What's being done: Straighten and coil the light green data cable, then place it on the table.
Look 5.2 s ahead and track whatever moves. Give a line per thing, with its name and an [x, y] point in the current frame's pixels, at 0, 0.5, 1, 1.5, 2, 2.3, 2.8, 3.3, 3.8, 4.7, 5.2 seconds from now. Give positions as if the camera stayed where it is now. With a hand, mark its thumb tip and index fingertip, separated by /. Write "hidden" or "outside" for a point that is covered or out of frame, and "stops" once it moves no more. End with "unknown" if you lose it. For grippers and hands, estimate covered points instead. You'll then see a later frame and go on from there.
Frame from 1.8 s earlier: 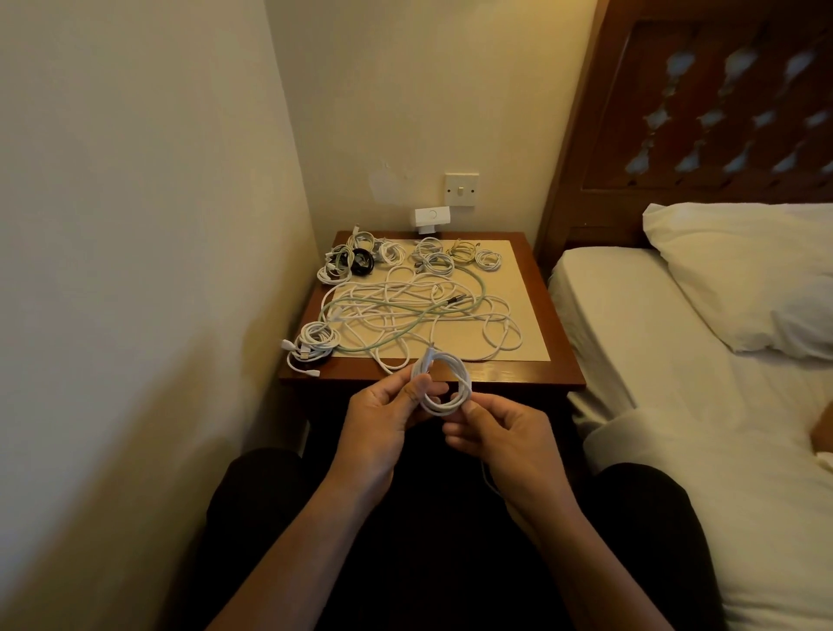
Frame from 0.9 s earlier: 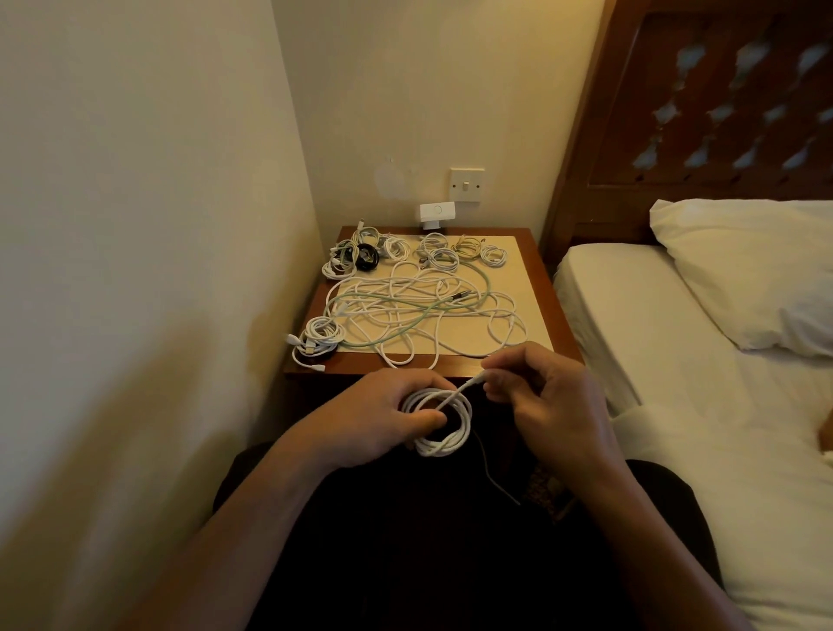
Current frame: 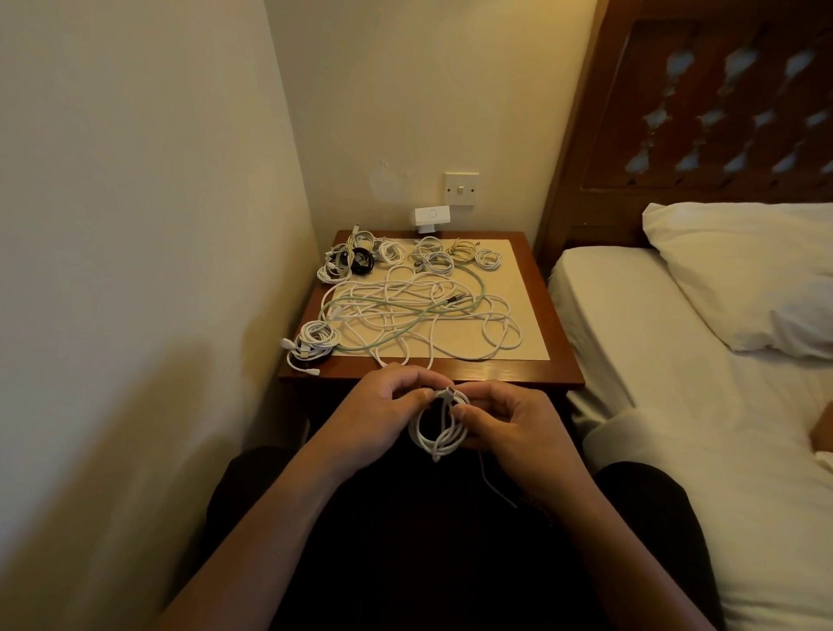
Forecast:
short white data cable: [439, 423] [443, 414] [452, 400] [441, 408] [444, 398] [438, 409] [445, 407] [449, 399] [459, 396] [455, 393] [450, 402]
left hand: [432, 390]/[452, 385] [437, 390]/[436, 375] [450, 396]/[432, 368] [443, 402]/[445, 397] [442, 394]/[456, 381] [436, 397]/[443, 379] [442, 396]/[445, 360] [439, 393]/[434, 374] [452, 396]/[445, 366] [445, 390]/[450, 380] [447, 392]/[449, 408]
right hand: [457, 407]/[448, 391] [449, 395]/[449, 381] [472, 375]/[462, 365] [456, 384]/[451, 368] [475, 368]/[468, 366] [450, 391]/[456, 369] [461, 394]/[469, 390] [458, 393]/[472, 396] [463, 378]/[473, 363] [463, 398]/[465, 376] [467, 400]/[468, 382]

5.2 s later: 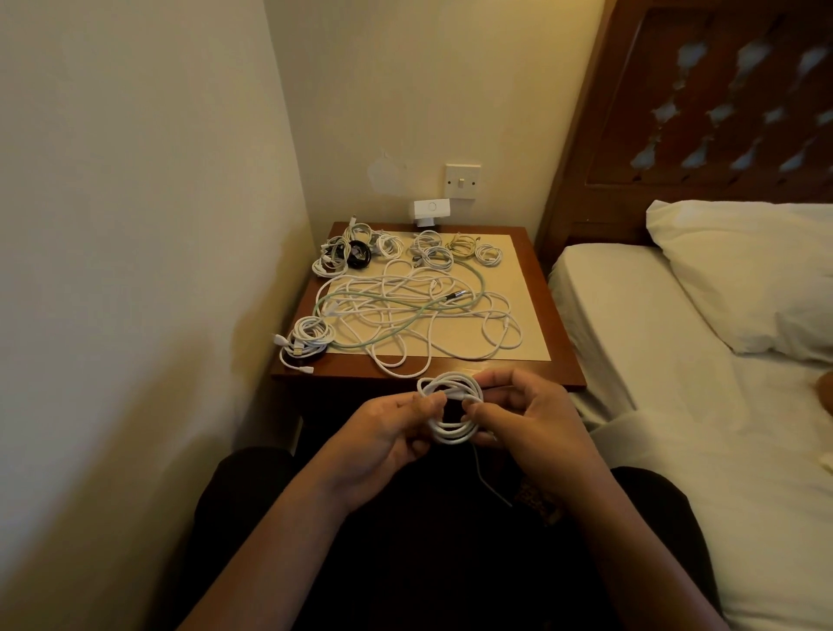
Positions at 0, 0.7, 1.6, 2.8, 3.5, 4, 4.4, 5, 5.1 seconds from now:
short white data cable: [450, 407] [457, 352] [502, 269] [509, 275] stops
light green data cable: [410, 307] [410, 307] [416, 297] [427, 231] [539, 321] [544, 232] [469, 304] [480, 281] [478, 294]
left hand: [447, 398]/[449, 413] [445, 349]/[452, 358] [418, 301]/[416, 306] [334, 124]/[332, 108] [439, 246]/[450, 239] [432, 286]/[453, 303] [341, 178]/[375, 206] [287, 281]/[294, 306] [270, 274]/[289, 304]
right hand: [468, 405]/[469, 386] [471, 359]/[473, 341] [496, 265]/[511, 253] [562, 115]/[556, 104] [497, 221]/[474, 245] [540, 195]/[522, 220] [485, 344]/[474, 358] [548, 296]/[539, 298] [562, 305]/[556, 316]

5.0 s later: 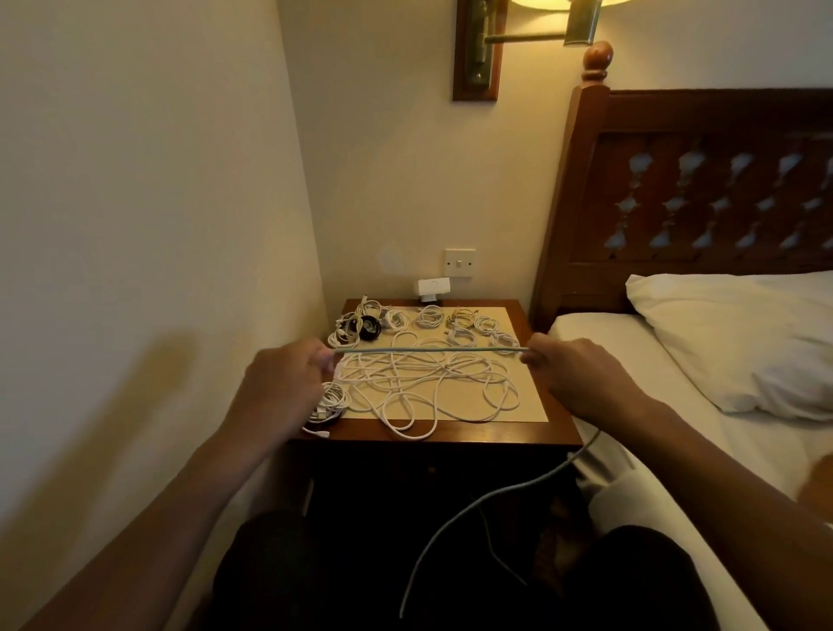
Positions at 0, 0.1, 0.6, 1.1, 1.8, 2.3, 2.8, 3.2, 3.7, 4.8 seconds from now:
light green data cable: [475, 350] [474, 361] [452, 412] [435, 391] [435, 382] [397, 397] [423, 388] [366, 341] [420, 404] [383, 395]
left hand: [318, 353]/[323, 373] [307, 347]/[321, 371] [414, 398]/[424, 410] [353, 328]/[379, 346] [415, 385]/[450, 412] [369, 312]/[394, 311] [340, 402]/[316, 429] [244, 299]/[252, 317] [394, 360]/[402, 386] [354, 362]/[380, 391]
right hand: [534, 361]/[527, 363] [548, 369]/[544, 379] [452, 423]/[445, 434] [465, 411]/[467, 438] [448, 353]/[448, 366] [411, 453]/[423, 478] [533, 363]/[537, 382] [560, 406]/[558, 422] [443, 411]/[429, 397] [473, 402]/[468, 423]

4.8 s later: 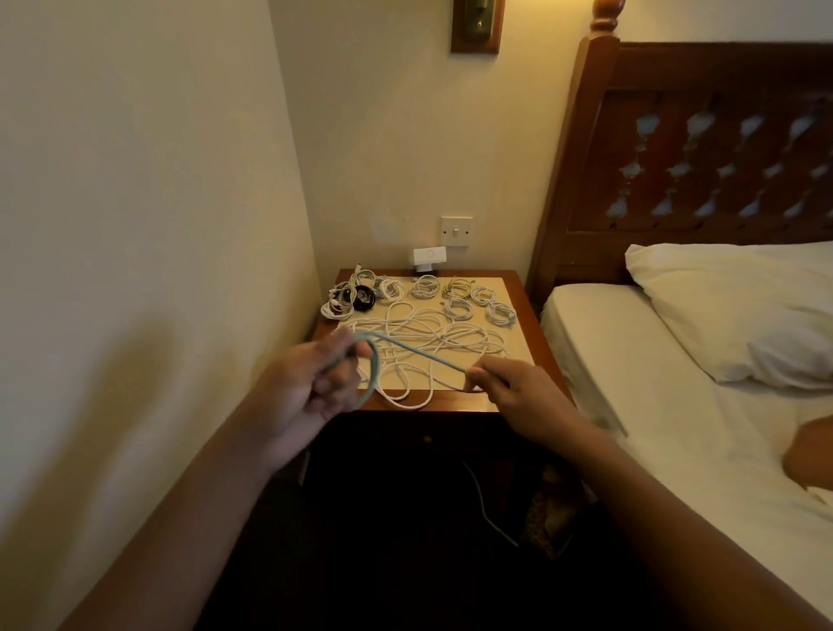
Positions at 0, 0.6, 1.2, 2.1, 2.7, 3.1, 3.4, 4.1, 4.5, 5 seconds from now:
light green data cable: [377, 362] [414, 399] [416, 411] [437, 411] [433, 415] [383, 396] [406, 399] [438, 412] [439, 423] [427, 431]
left hand: [347, 327]/[374, 357] [422, 369]/[438, 404] [407, 372]/[419, 393] [427, 375]/[443, 380] [420, 385]/[425, 376] [375, 362]/[376, 356] [393, 383]/[398, 375] [426, 408]/[438, 409] [413, 413]/[434, 415] [433, 433]/[428, 418]
right hand: [470, 369]/[465, 390] [438, 378]/[431, 382] [426, 394]/[430, 408] [457, 387]/[445, 382] [430, 424]/[423, 410] [430, 446]/[428, 465] [433, 450]/[427, 445] [457, 421]/[454, 397] [459, 429]/[443, 401] [455, 438]/[450, 421]

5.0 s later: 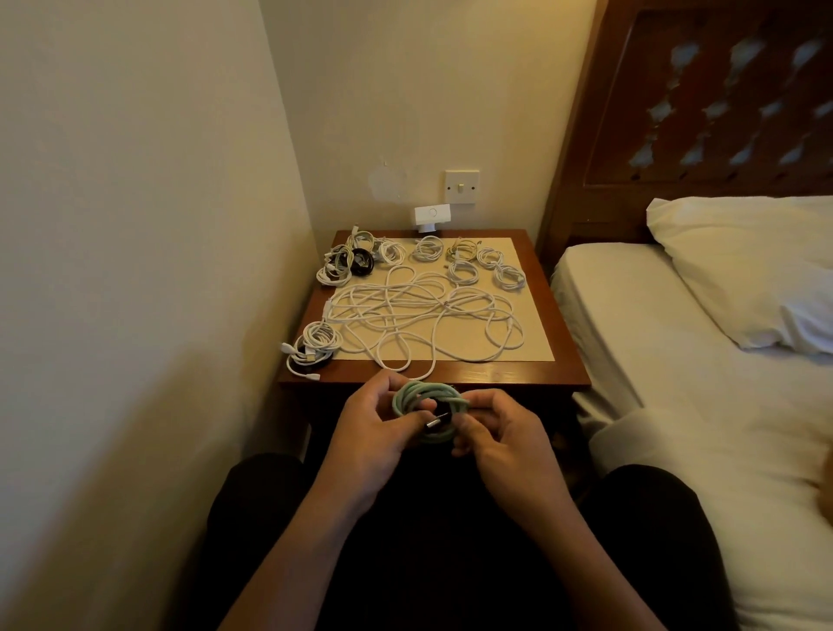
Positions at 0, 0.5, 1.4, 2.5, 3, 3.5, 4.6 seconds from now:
light green data cable: [428, 410] [431, 400] [447, 395] [452, 413] [449, 419] [451, 430] [454, 423]
left hand: [435, 413]/[429, 396] [429, 419]/[445, 381] [441, 401]/[430, 378] [437, 412]/[450, 407] [443, 430]/[462, 421] [442, 419]/[446, 398] [453, 420]/[435, 382]
right hand: [459, 417]/[454, 399] [456, 395]/[443, 371] [458, 395]/[452, 373] [470, 399]/[463, 385] [468, 405]/[468, 387] [461, 430]/[473, 415] [465, 411]/[478, 405]

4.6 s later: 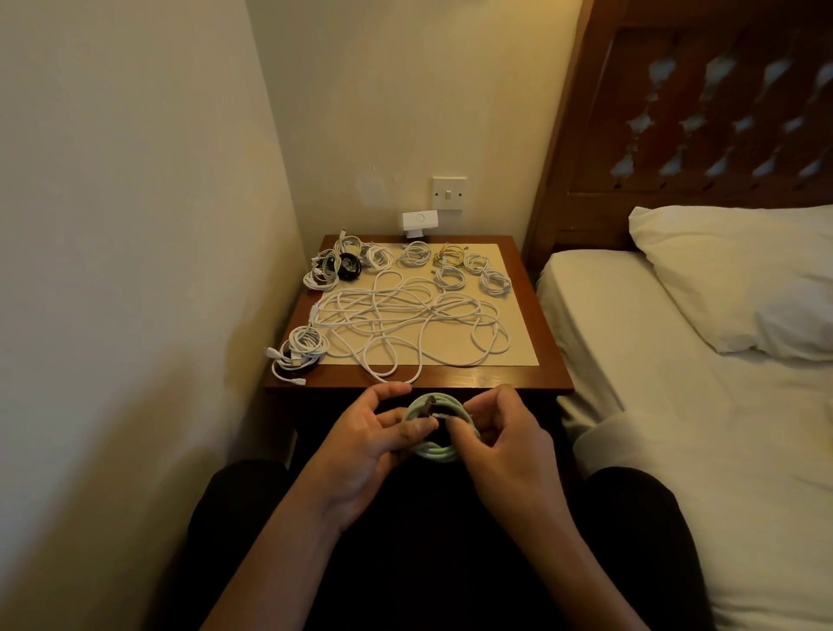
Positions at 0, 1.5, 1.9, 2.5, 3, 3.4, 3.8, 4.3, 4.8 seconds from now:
light green data cable: [437, 427] [441, 406] [438, 411] [434, 402] [438, 411] [439, 409] [419, 387] [341, 304] [335, 267]
left hand: [436, 424]/[419, 386] [433, 400]/[428, 383] [441, 409]/[443, 371] [433, 392]/[431, 389] [432, 407]/[443, 404] [439, 411]/[445, 405] [414, 391]/[422, 378] [341, 303]/[338, 294] [333, 272]/[330, 267]
right hand: [449, 414]/[461, 409] [468, 403]/[468, 398] [461, 406]/[459, 395] [445, 411]/[448, 387] [454, 407]/[448, 402] [455, 396]/[456, 389] [437, 377]/[438, 367] [424, 310]/[424, 293] [447, 327]/[441, 322]

